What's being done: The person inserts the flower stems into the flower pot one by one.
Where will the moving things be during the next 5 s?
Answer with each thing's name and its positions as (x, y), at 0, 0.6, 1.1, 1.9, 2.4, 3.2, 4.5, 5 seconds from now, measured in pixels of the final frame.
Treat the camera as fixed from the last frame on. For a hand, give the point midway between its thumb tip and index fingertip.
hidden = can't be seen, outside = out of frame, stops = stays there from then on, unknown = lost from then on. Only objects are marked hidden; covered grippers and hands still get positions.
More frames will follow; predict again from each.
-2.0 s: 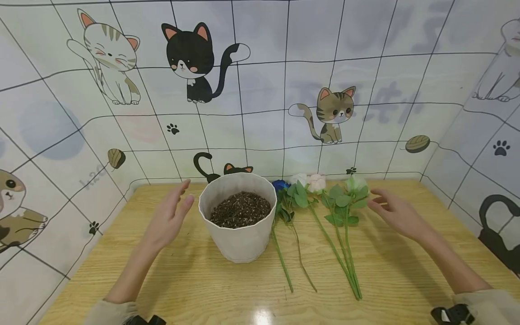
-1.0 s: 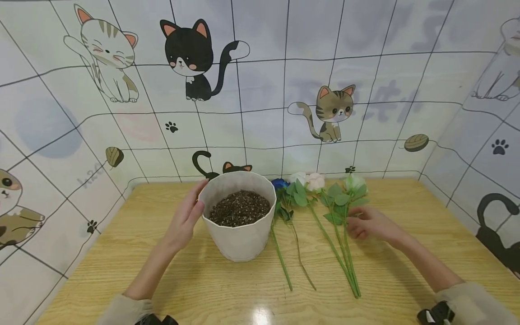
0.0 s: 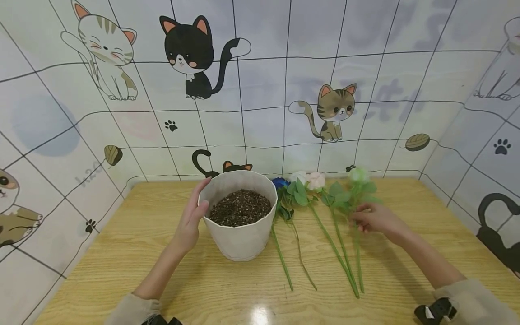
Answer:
pale green rose: (355, 209) (368, 183) (364, 158) (359, 127) (348, 108) (302, 95) (241, 121) (228, 127)
right hand: (355, 214) (368, 187) (362, 173) (352, 146) (340, 125) (289, 111) (233, 146) (225, 154)

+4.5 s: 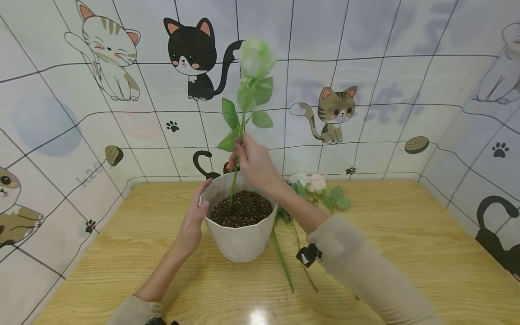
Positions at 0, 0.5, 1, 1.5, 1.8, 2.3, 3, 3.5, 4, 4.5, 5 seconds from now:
pale green rose: (243, 122) (230, 128) (221, 139) (220, 143) (217, 147) (218, 147) (221, 147) (223, 147) (213, 155) (217, 154) (219, 153)
right hand: (235, 147) (227, 155) (225, 167) (224, 171) (222, 175) (223, 178) (223, 179) (227, 180) (226, 189) stops

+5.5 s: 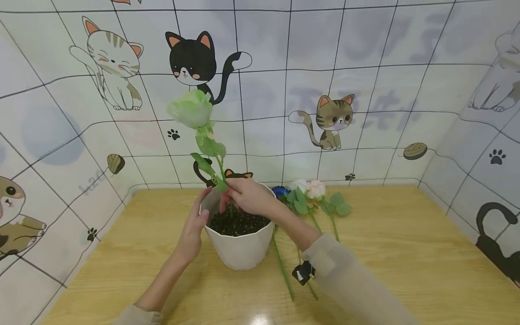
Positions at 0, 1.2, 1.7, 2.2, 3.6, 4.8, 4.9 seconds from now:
pale green rose: (219, 159) (234, 157) (232, 152) (235, 153) (233, 155) (217, 157) (216, 158)

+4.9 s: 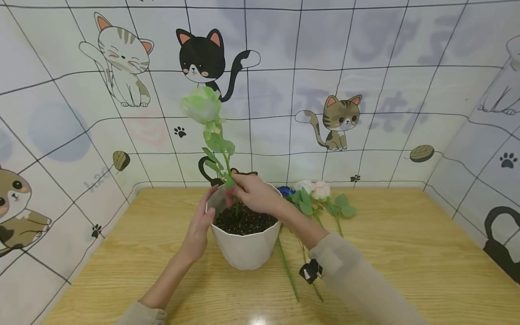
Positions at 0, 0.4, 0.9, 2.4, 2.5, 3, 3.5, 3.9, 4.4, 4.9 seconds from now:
right hand: (230, 192) (229, 182) (237, 181) (308, 173) (312, 175) (330, 189) (341, 207) (348, 217) (351, 233) (349, 244)

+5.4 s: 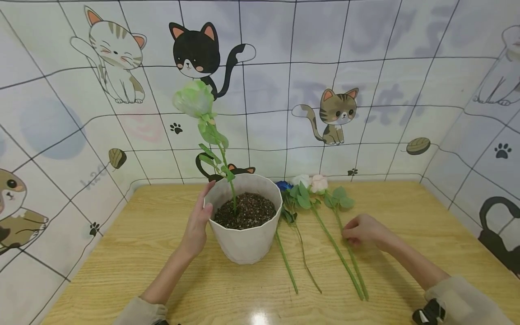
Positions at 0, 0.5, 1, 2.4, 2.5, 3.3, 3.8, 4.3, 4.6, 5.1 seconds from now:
pink rose: (341, 227) (344, 219) (352, 199) (348, 137) (346, 133) (312, 110) (284, 114) (266, 121) (262, 125) (256, 128)
right hand: (348, 235) (347, 218) (352, 203) (344, 144) (341, 141) (303, 124) (276, 133) (261, 140) (257, 143) (254, 147)

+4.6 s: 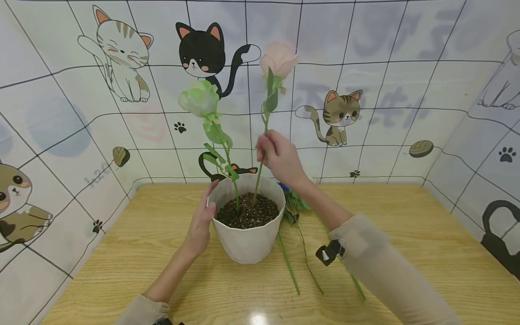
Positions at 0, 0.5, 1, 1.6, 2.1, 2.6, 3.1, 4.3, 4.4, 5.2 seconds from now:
pink rose: (266, 125) (261, 128) (255, 136) (254, 141) (254, 143) (250, 145) (248, 148) (253, 148) stops
right hand: (261, 143) (258, 147) (253, 155) (253, 162) (253, 165) (250, 169) (250, 171) stops

